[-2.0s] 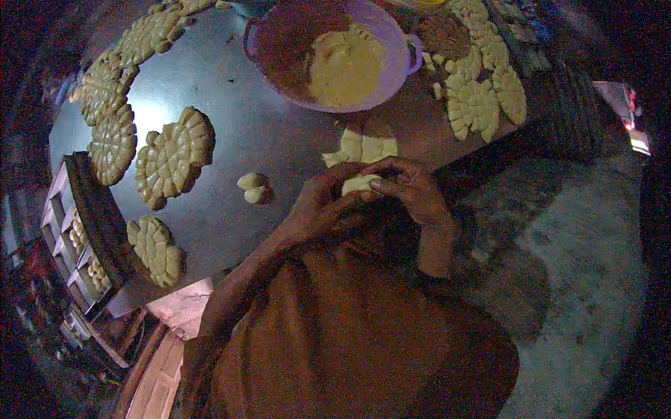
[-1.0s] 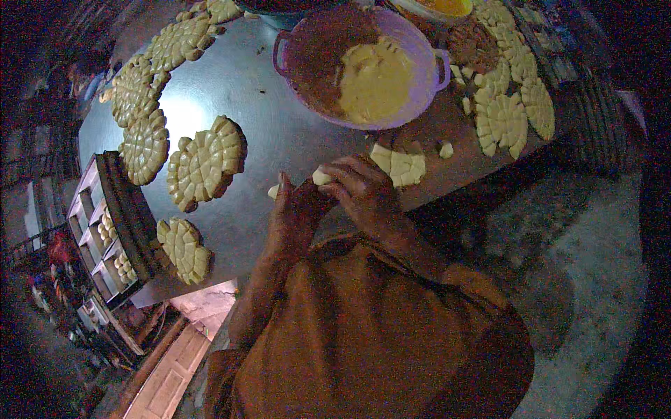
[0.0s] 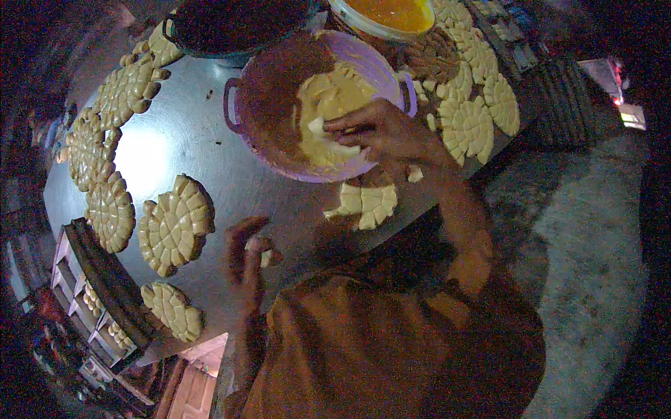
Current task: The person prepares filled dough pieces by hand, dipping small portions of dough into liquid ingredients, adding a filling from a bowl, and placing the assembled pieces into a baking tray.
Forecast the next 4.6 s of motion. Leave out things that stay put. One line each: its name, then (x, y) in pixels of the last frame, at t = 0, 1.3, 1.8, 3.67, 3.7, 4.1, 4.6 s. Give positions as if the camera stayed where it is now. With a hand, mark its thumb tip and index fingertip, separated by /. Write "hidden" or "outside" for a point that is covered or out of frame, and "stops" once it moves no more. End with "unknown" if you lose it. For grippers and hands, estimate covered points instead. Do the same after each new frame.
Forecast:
dough piece with pale filling: (319, 129) (275, 210) (258, 243) (277, 276) (276, 277) (250, 272) (226, 254)
left hand: (257, 236)/(262, 223) (264, 231)/(282, 216) (248, 254)/(247, 243) (271, 282)/(273, 266) (271, 282)/(272, 266) (248, 285)/(251, 274) (230, 262)/(204, 235)
right hand: (338, 150)/(323, 137) (283, 224)/(262, 174) (287, 260)/(266, 260) (298, 285)/(284, 290) (296, 281)/(282, 287) (253, 274)/(246, 264) (235, 246)/(230, 223)

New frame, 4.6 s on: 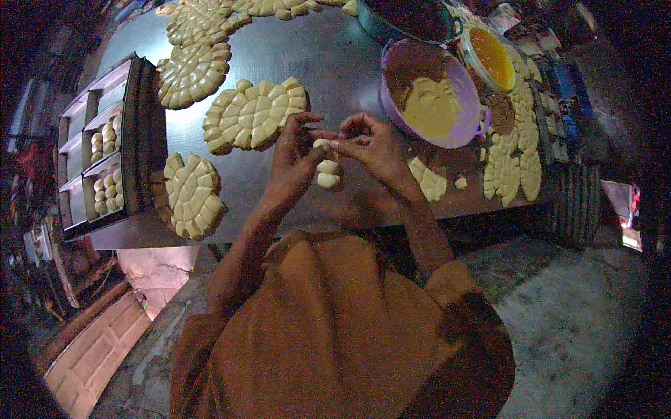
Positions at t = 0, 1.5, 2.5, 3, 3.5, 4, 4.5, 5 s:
dough piece with pale filling: (323, 145) hidden hidden (328, 180) stops
dough piece with pale filling: hidden (319, 150) (378, 125) (422, 72) (430, 58) (407, 71) (346, 140) (327, 143)
left hand: (330, 148)/(320, 116) (317, 152)/(321, 142) (399, 136)/(402, 131) (286, 104)/(289, 103) (291, 116)/(296, 114) (325, 125)/(335, 126) (318, 147)/(336, 147) (314, 141)/(317, 139)
right hand: (335, 142)/(338, 125) (457, 183)/(462, 177) (388, 133)/(373, 134) (433, 57)/(437, 57) (429, 51)/(433, 51) (414, 83)/(419, 61) (362, 156)/(360, 111) (341, 170)/(335, 149)

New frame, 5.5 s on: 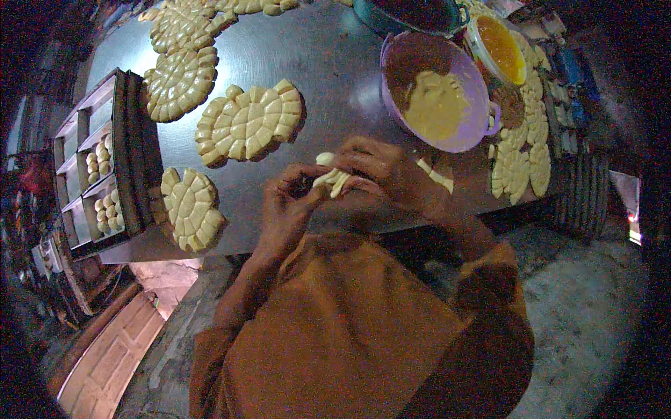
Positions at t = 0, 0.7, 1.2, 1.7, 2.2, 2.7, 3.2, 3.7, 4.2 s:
dough piece with pale filling: (333, 181) (309, 150) (315, 153) (312, 154) (326, 169) (334, 162) (345, 176) stops
dough piece with dark filling: hidden hidden hidden hidden hidden hidden hidden (403, 175) (393, 161)
left hand: (327, 189)/(327, 174) (305, 159)/(309, 147) (317, 162)/(315, 140) (312, 155)/(314, 142) (325, 172)/(324, 166) (346, 173)/(339, 127) (277, 164)/(269, 136) (292, 171)/(290, 152) (377, 166)/(378, 157)
right hand: (345, 181)/(337, 163) (316, 184)/(308, 154) (333, 155)/(334, 146) (326, 164)/(318, 149) (334, 168)/(330, 160) (352, 160)/(349, 139) (353, 188)/(346, 177) (403, 179)/(399, 170) (417, 160)/(418, 148)

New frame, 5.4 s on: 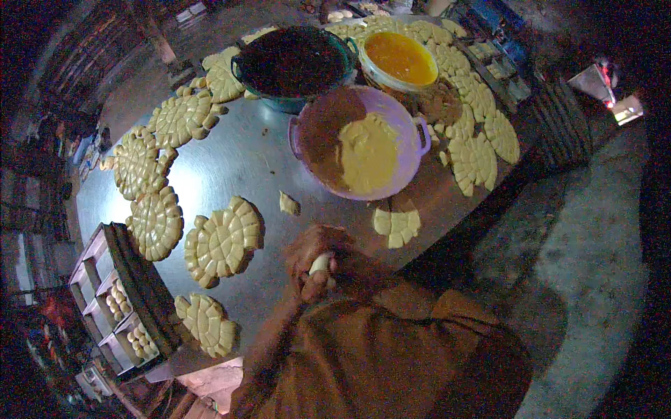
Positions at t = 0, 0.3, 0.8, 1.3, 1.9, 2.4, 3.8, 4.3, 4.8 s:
dough piece with dark filling: (320, 265) (320, 115) (315, 94) (308, 95) (271, 206) (289, 250) (278, 270) (269, 257) (273, 254)
left hand: (339, 260)/(342, 242) (281, 230)/(292, 224) (230, 271)/(235, 268) (223, 262)/(230, 257) (266, 229)/(279, 217) (269, 260)/(273, 254) (265, 263)/(280, 253) (264, 264)/(261, 249) (264, 253)/(269, 244)
right hand: (328, 235)/(319, 220) (318, 97)/(309, 81) (316, 92)/(303, 96) (308, 94)/(298, 97) (275, 205)/(259, 172) (300, 245)/(288, 224) (288, 271)/(270, 260) (275, 265)/(271, 245) (277, 270)/(267, 257)

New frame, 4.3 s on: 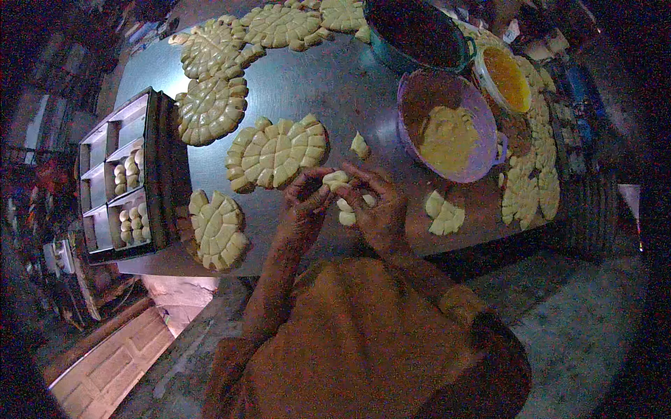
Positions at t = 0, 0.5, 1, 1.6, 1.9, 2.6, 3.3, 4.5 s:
dough piece with dark filling: (335, 181) (338, 183) (354, 196) (365, 194) (379, 189) (373, 194) (367, 200) (373, 193)
left hand: (327, 186)/(328, 171) (330, 176)/(334, 171) (348, 195)/(351, 192) (370, 195)/(363, 159) (378, 183)/(374, 151) (370, 201)/(375, 191) (356, 187)/(358, 185) (359, 196)/(359, 183)
right hand: (340, 191)/(346, 170) (340, 196)/(340, 179) (352, 190)/(356, 178) (377, 188)/(374, 182) (385, 190)/(380, 185) (382, 228)/(378, 220) (365, 200)/(369, 187) (367, 200)/(368, 192)

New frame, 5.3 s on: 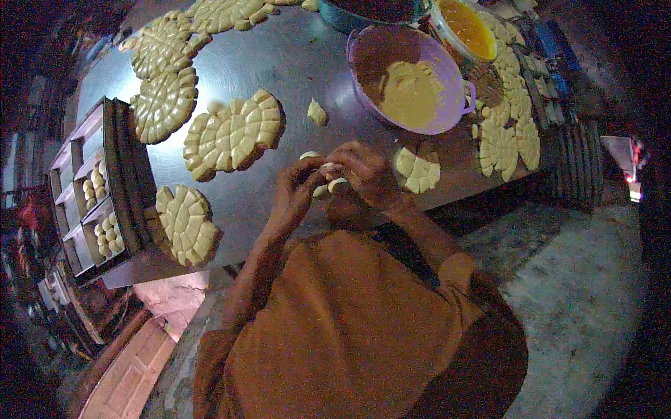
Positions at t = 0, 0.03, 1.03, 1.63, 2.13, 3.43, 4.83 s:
pointed dough piece: (317, 112) (317, 112) (317, 112) (317, 112) hidden (347, 26) (294, 124)
left hand: (324, 168)/(328, 163) (324, 169)/(328, 164) (289, 153)/(275, 124) (246, 175)/(246, 163) (304, 131)/(299, 118) (226, 162)/(228, 159) (295, 134)/(283, 123)
right hand: (332, 177)/(332, 161) (332, 174)/(332, 160) (343, 167)/(335, 150) (331, 144)/(325, 134) (301, 130)/(296, 117) (347, 25)/(334, 22) (322, 145)/(304, 133)

